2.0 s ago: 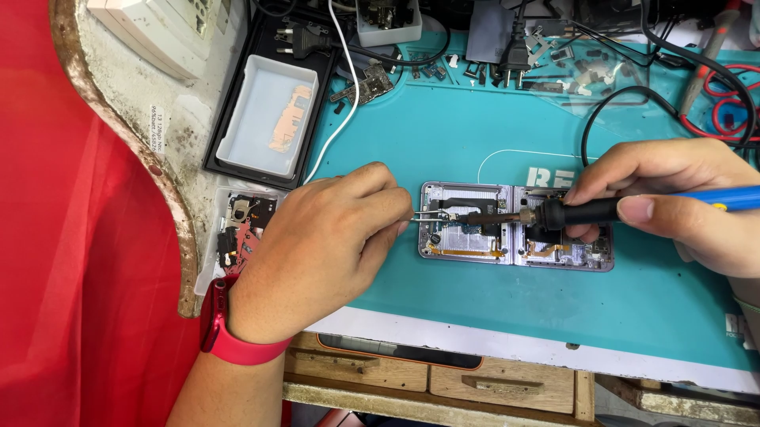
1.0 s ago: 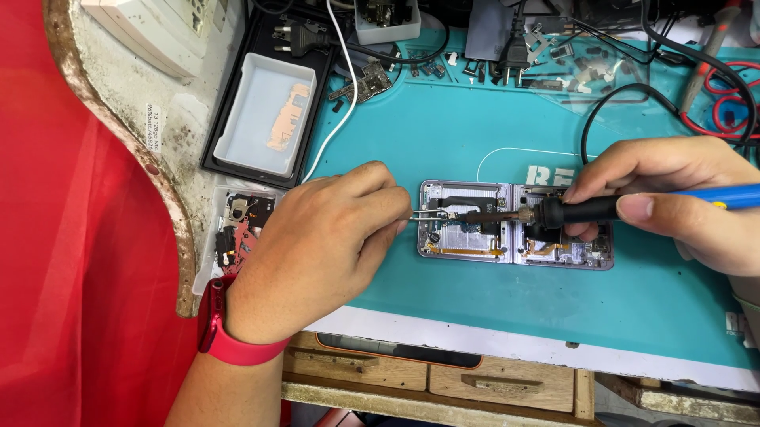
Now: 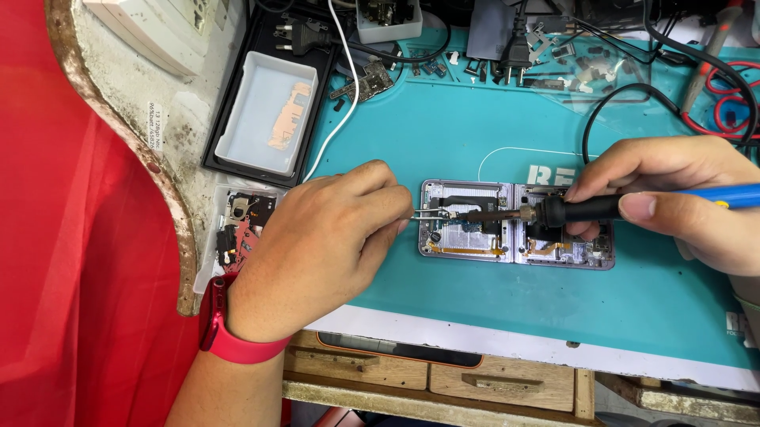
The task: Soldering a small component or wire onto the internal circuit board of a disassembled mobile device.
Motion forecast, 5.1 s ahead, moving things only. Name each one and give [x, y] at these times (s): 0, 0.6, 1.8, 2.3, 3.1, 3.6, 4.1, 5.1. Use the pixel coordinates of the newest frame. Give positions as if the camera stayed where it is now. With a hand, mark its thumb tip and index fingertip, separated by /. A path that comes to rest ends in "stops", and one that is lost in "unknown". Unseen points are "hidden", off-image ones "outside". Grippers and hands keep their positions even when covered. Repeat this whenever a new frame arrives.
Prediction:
right hand: [624, 203]/[578, 201] [623, 204]/[578, 202] [621, 206]/[576, 203] [622, 206]/[575, 203] [622, 206]/[577, 203] [617, 212]/[574, 205] [615, 225]/[573, 213] [625, 204]/[584, 199]

